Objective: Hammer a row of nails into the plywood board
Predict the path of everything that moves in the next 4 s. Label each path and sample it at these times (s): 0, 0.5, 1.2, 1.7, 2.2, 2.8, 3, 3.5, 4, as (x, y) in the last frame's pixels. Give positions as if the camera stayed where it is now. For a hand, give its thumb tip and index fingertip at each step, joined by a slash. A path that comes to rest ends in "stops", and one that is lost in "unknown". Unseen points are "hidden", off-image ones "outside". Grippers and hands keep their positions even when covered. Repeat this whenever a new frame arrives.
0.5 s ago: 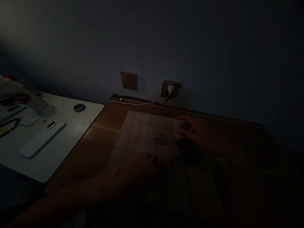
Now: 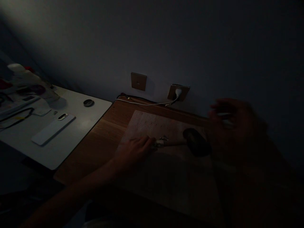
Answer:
black rubber mallet with wooden handle: (174, 143) (120, 102) (137, 113) (135, 112) (131, 112) (133, 118) (134, 120) (134, 118) (132, 115)
small metal nail: hidden hidden (158, 121) (148, 120) (147, 119) (146, 123) stops
left hand: (148, 148)/(153, 141) (118, 115)/(117, 116) (125, 124)/(122, 123) (123, 123)/(120, 123) (118, 123)/(114, 121) (119, 126)/(118, 120) (119, 127)/(119, 122) (119, 125)/(118, 120) (119, 126)/(116, 126)
right hand: (209, 113)/(214, 104) (169, 130)/(165, 130) (158, 124)/(155, 124) (147, 121)/(146, 120) (146, 122)/(144, 117) (146, 123)/(144, 114) (153, 126)/(149, 113) (163, 137)/(157, 133) (161, 140)/(157, 140)

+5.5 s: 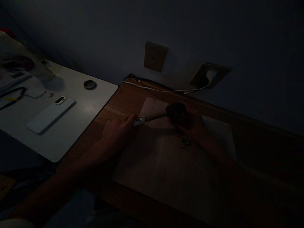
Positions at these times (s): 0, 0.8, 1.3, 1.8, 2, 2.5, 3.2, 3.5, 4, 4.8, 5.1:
black rubber mallet with wooden handle: (156, 117) (154, 113) (153, 113) (150, 110) (154, 112) (161, 112) (162, 112) (159, 111) (158, 112) (169, 115) (169, 116)
small metal nail: hidden (179, 119) (174, 118) stops
small metal nail: hidden hidden hidden hidden hidden hidden (185, 141) (186, 118) (180, 119) hidden hidden
left hand: (133, 127)/(133, 121) (135, 124)/(134, 118) (132, 123)/(131, 116) (133, 121)/(131, 115) (135, 123)/(134, 116) (143, 122)/(139, 118) (146, 122)/(141, 116) (144, 122)/(139, 116) (142, 123)/(140, 117) (154, 125)/(149, 119) (154, 125)/(149, 120)
right hand: (168, 119)/(171, 107) (180, 126)/(178, 124) (174, 119)/(173, 117) (171, 116)/(171, 112) (171, 119)/(174, 110) (187, 131)/(184, 125) (186, 142)/(184, 145) (184, 123)/(181, 120) (181, 119)/(181, 118) (179, 120)/(181, 107) (180, 120)/(181, 106)

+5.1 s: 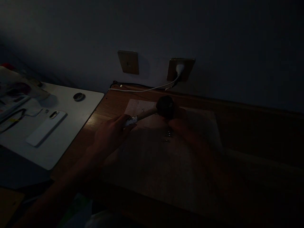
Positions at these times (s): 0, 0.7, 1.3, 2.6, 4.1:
black rubber mallet with wooden handle: (148, 113) (149, 114) (139, 115) (141, 116) (143, 117)
small metal nail: hidden hidden hidden (166, 130) (167, 114)
left hand: (133, 124)/(130, 120) (134, 125)/(131, 121) (127, 128)/(124, 123) (128, 135)/(128, 128) (130, 137)/(132, 130)
right hand: (162, 116)/(160, 103) (162, 118)/(162, 104) (165, 113)/(161, 105) (169, 130)/(163, 127) (172, 118)/(166, 114)

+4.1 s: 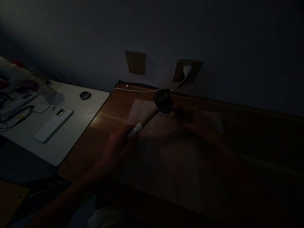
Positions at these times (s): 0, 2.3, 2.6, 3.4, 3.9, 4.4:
black rubber mallet with wooden handle: (149, 117) (162, 121) (162, 120) (158, 118) (157, 117) (163, 120)
small metal nail: hidden hidden hidden (196, 117) (184, 115) (184, 118)
left hand: (136, 136)/(138, 129) (144, 136)/(146, 128) (143, 138)/(147, 128) (144, 135)/(144, 126) (144, 135)/(143, 126) (148, 137)/(149, 129)

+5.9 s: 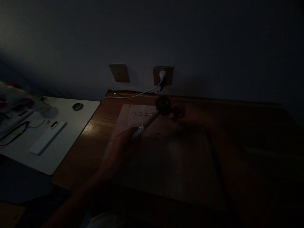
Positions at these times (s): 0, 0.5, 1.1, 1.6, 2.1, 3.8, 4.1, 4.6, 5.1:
black rubber mallet with wooden handle: (150, 120) (144, 115) (147, 118) (147, 119) (149, 120) (152, 120) (150, 119) (153, 120) (163, 120)
small metal nail: (172, 116) (163, 126) (174, 115) stops
left hand: (138, 137)/(140, 129) (135, 134)/(134, 129) (135, 137)/(136, 130) (135, 137)/(136, 130) (136, 138)/(138, 130) (140, 137)/(141, 130) (139, 136)/(140, 130) (141, 137)/(142, 130) (147, 135)/(150, 128)
right hand: (171, 120)/(170, 118) (164, 129)/(162, 130) (176, 117)/(174, 118) (176, 119)/(174, 118) (176, 118)/(169, 118) (174, 119)/(167, 119) (174, 119)/(167, 117) (173, 118)/(167, 117) (181, 119)/(173, 111)

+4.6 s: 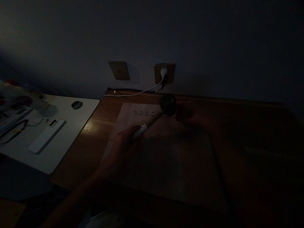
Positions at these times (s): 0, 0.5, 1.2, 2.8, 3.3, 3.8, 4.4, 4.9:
black rubber mallet with wooden handle: (154, 119) (164, 120) (146, 111) (151, 113) (151, 113) (164, 119) (175, 121) (172, 136)
small metal nail: hidden hidden (154, 132) (183, 115) (183, 115) (185, 118) stops
left hand: (141, 136)/(142, 129) (147, 135)/(150, 128) (139, 129)/(137, 124) (139, 132)/(140, 124) (139, 133)/(140, 124) (149, 135)/(151, 127) (157, 135)/(161, 128) (145, 150)/(156, 140)
right hand: (174, 118)/(168, 117) (182, 118)/(175, 110) (158, 138)/(156, 138) (185, 119)/(183, 118) (182, 118)/(176, 114) (187, 109)/(185, 106) (200, 103)/(194, 97) (197, 103)/(194, 96)

